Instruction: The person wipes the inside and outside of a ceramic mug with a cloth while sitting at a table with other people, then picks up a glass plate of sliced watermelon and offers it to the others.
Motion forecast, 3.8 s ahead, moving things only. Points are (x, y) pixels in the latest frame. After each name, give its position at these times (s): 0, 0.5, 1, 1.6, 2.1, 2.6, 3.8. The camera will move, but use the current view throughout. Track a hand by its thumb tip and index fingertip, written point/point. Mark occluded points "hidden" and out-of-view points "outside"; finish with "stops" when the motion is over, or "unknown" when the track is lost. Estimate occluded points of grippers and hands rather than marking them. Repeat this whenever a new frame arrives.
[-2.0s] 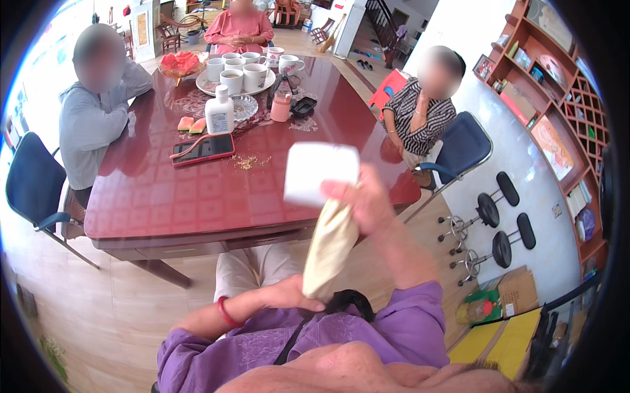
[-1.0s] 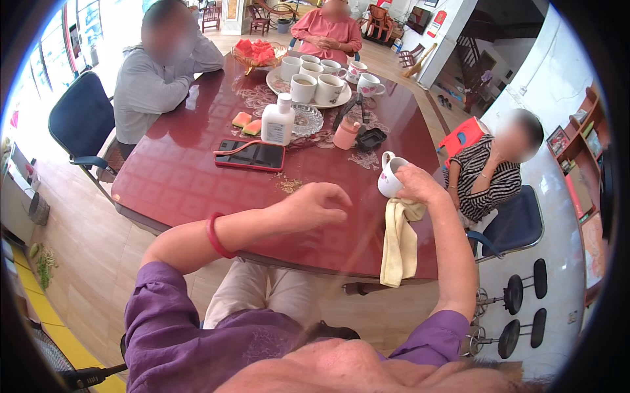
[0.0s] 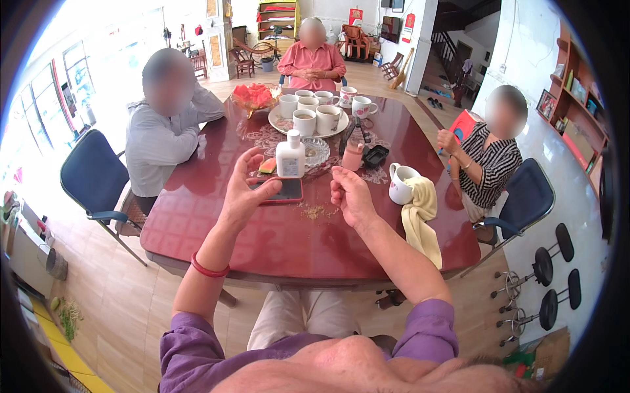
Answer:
left hand: (280, 183)/(258, 149) (242, 167)/(225, 150) (151, 192)/(148, 183) (325, 148)/(329, 156) (327, 133)/(331, 140) (332, 138)/(334, 141) (271, 246)/(271, 243)
right hand: (336, 174)/(334, 171) (342, 169)/(336, 160) (238, 237)/(229, 233) (353, 153)/(349, 158) (355, 131)/(352, 134) (361, 131)/(357, 134) (318, 206)/(309, 202)

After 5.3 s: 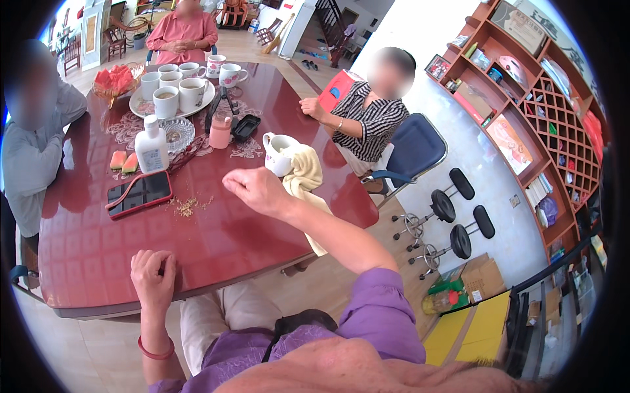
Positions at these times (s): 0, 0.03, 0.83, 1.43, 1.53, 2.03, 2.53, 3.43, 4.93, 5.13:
pale yellow cloth: (306, 185) (306, 185) (306, 185) (306, 185) (306, 185) (306, 185) (306, 185) (307, 206) (308, 192) (308, 192)
left hand: (169, 258)/(167, 259) (170, 258)/(167, 259) (172, 261)/(170, 263) (173, 259)/(170, 263) (168, 261)/(165, 265) (171, 245)/(180, 263) (163, 206)/(175, 225) (284, 169)/(286, 178) (205, 232)/(206, 234) (228, 313)/(225, 313)
right hand: (227, 183)/(229, 182) (230, 188)/(231, 186) (222, 146)/(228, 147) (226, 163)/(230, 166) (214, 191)/(217, 197) (253, 222)/(247, 235) (265, 184)/(259, 194) (286, 151)/(288, 149) (212, 216)/(219, 215) (251, 281)/(258, 275)

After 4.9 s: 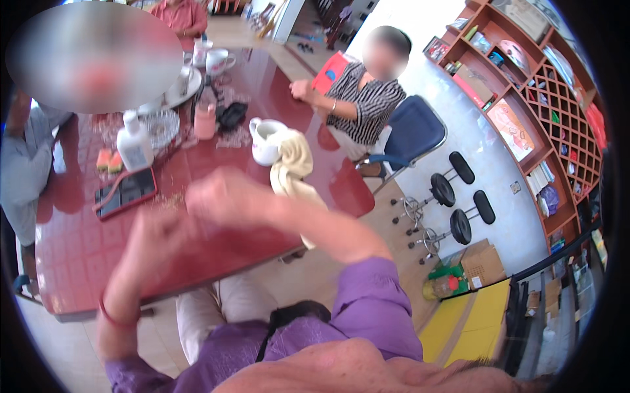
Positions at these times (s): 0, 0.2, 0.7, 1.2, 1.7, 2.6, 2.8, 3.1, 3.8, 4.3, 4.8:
white ceramic mug with pink flowers: (268, 141) (268, 141) (262, 137) (271, 155) (276, 163) (256, 158) (258, 157) (260, 159) (259, 161) (258, 157) (209, 290)
pale yellow cloth: (293, 175) (293, 175) (292, 200) (299, 213) (311, 219) (290, 220) (291, 218) (291, 218) (291, 218) (289, 216) (281, 245)
left hand: (189, 228)/(190, 230) (217, 310)/(215, 311) (220, 306)/(222, 311) (234, 315)/(236, 320) (241, 278)/(239, 268) (225, 323)/(225, 311) (238, 325)/(238, 313) (247, 325)/(247, 313) (238, 297)/(244, 289) (234, 320)/(231, 316) (193, 324)/(200, 286)
right hand: (197, 210)/(204, 208) (240, 277)/(247, 270) (261, 158)/(262, 144) (275, 176)/(280, 169) (278, 183)/(282, 176) (260, 178)/(262, 177) (261, 177)/(262, 176) (262, 177)/(263, 176) (262, 181)/(264, 177) (259, 180)/(262, 173) (231, 317)/(215, 301)

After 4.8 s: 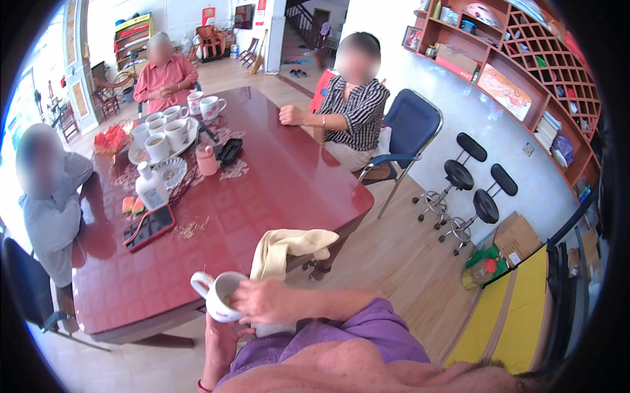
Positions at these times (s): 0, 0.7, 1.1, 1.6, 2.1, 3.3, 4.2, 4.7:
white ceramic mug with pink flowers: (223, 297) (216, 341) (221, 340) (210, 335) (222, 342) (236, 348) (224, 347) (226, 348)
pale yellow cloth: (281, 251) (261, 323) (277, 323) (267, 323) (278, 317) (247, 345) (235, 341) (280, 318)
left hand: (211, 328)/(220, 299) (202, 337)/(209, 331) (206, 335)/(219, 331) (195, 334)/(204, 325) (202, 330)/(219, 328) (222, 332)/(231, 330) (210, 333)/(232, 336) (215, 333)/(234, 335)
right hand: (247, 322)/(232, 308) (232, 362)/(211, 350) (235, 359)/(216, 349) (222, 358)/(208, 342) (238, 361)/(221, 350) (245, 361)/(236, 353) (236, 350)/(227, 341) (240, 364)/(220, 354)

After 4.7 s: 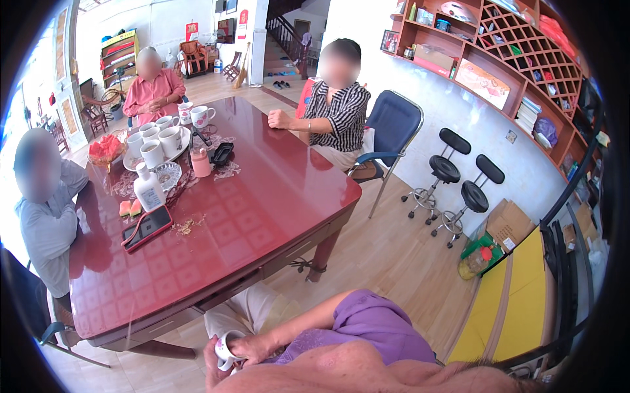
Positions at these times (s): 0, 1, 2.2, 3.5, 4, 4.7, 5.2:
white ceramic mug with pink flowers: (227, 351) (219, 337) (220, 346) (201, 336) (210, 342) (209, 345) (197, 332)
pale yellow cloth: (279, 314) (265, 323) (271, 322) (241, 358) (251, 366) (234, 365) (236, 358)
left hand: (214, 336)/(234, 337) (198, 335)/(212, 326) (199, 339)/(213, 333) (190, 343)/(196, 326) (185, 333)/(204, 327) (188, 336)/(207, 331) (177, 347)/(181, 322)
right hand: (242, 364)/(222, 356) (225, 359)/(212, 344) (228, 363)/(214, 349) (209, 352)/(200, 340) (223, 368)/(208, 346) (234, 358)/(213, 346) (206, 351)/(195, 338)

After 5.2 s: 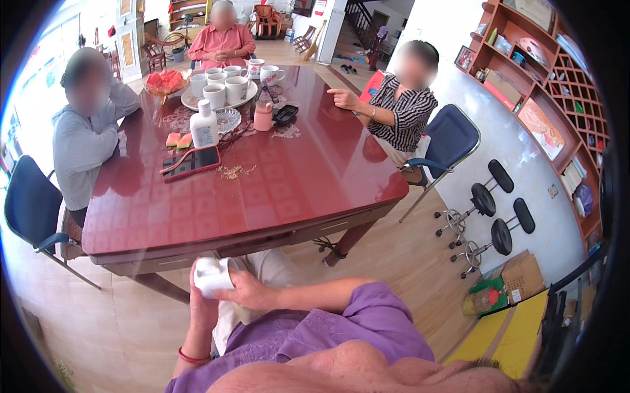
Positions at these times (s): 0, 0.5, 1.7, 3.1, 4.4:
white ceramic mug with pink flowers: (213, 276) (222, 282) (227, 287) stops
pale yellow cloth: (241, 312) (250, 315) (243, 320) (258, 320) (260, 316)
left hand: (187, 285)/(199, 262) (206, 278)/(222, 274) (206, 281)/(221, 278) (220, 283)/(237, 277) (222, 289)/(229, 274)
right hand: (215, 297)/(208, 281) (227, 310)/(218, 289) (226, 312)/(221, 295) (235, 312)/(228, 292) (236, 311)/(226, 290)

